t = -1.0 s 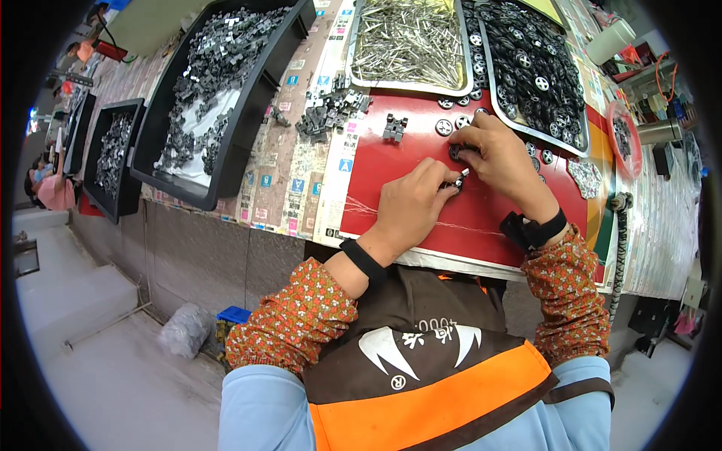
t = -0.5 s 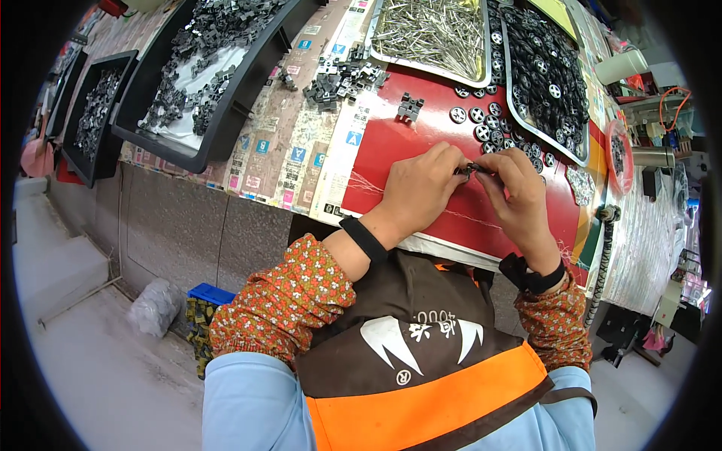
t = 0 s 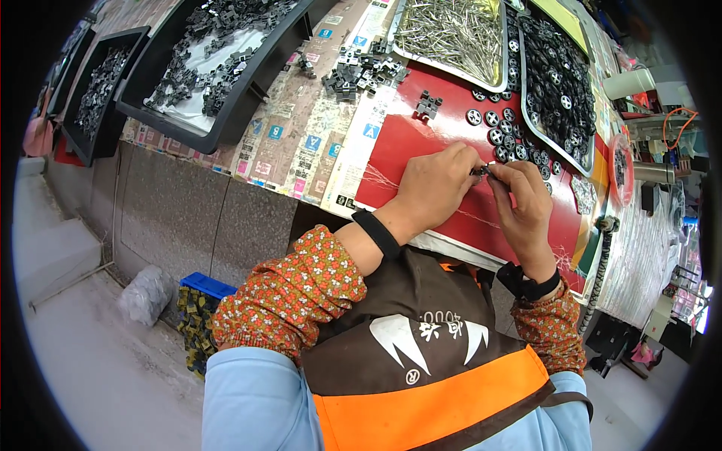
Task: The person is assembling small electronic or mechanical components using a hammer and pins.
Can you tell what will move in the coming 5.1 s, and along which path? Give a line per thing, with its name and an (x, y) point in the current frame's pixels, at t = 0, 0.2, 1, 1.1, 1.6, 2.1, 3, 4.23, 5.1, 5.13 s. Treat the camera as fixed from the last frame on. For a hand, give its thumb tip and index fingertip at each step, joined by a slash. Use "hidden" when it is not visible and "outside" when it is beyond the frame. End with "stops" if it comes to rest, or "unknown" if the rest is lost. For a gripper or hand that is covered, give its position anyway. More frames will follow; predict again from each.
small black toy car chassis with axles: (477, 171) (479, 170) (479, 173) (479, 170) (458, 174) (461, 171) (460, 171) (475, 172) stops
small black and silver toy wheel: (489, 170) (490, 167) (487, 170) (487, 167) (469, 176) (465, 175) (463, 173) (482, 173) stops
hammer with tape-wrapped handle: (604, 259) (604, 259) (604, 259) (604, 259) (604, 259) (604, 259) (598, 258) (563, 204) (534, 211) (538, 210)
left hand: (476, 177)/(473, 166) (476, 177)/(473, 166) (473, 178)/(469, 168) (472, 177)/(470, 166) (455, 181)/(460, 172) (456, 179)/(459, 170) (454, 177)/(460, 167) (471, 178)/(469, 169) stops
right hand: (496, 178)/(497, 168) (498, 179)/(499, 168) (497, 192)/(492, 168) (495, 193)/(491, 166) (467, 209)/(471, 192) (558, 203)/(573, 188) (593, 259)/(604, 253) (552, 220)/(571, 183) (525, 233)/(530, 193) (531, 230)/(540, 192)

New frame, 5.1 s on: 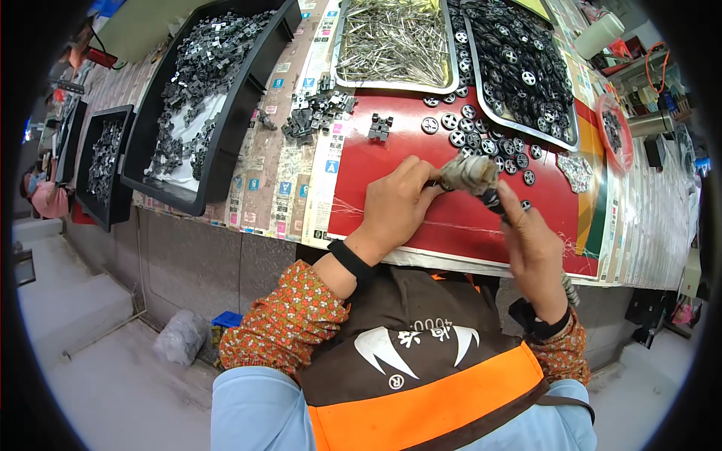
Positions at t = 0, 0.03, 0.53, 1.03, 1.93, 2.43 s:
small black toy car chassis with axles: (435, 182) (439, 181) (433, 164) (444, 181) (431, 192) (420, 150)
hammer with tape-wrapped handle: (502, 209) (506, 207) (602, 219) (603, 236) stops
left hand: (435, 187)/(435, 178) (436, 187)/(435, 178) (430, 173)/(427, 170) (441, 192)/(435, 188) (428, 196)/(423, 194) (418, 148)/(413, 152)
right hand: (508, 230)/(497, 190) (514, 226)/(508, 186) (596, 236)/(607, 209) (491, 206)/(485, 184) (452, 211)/(445, 198) (478, 217)/(468, 213)

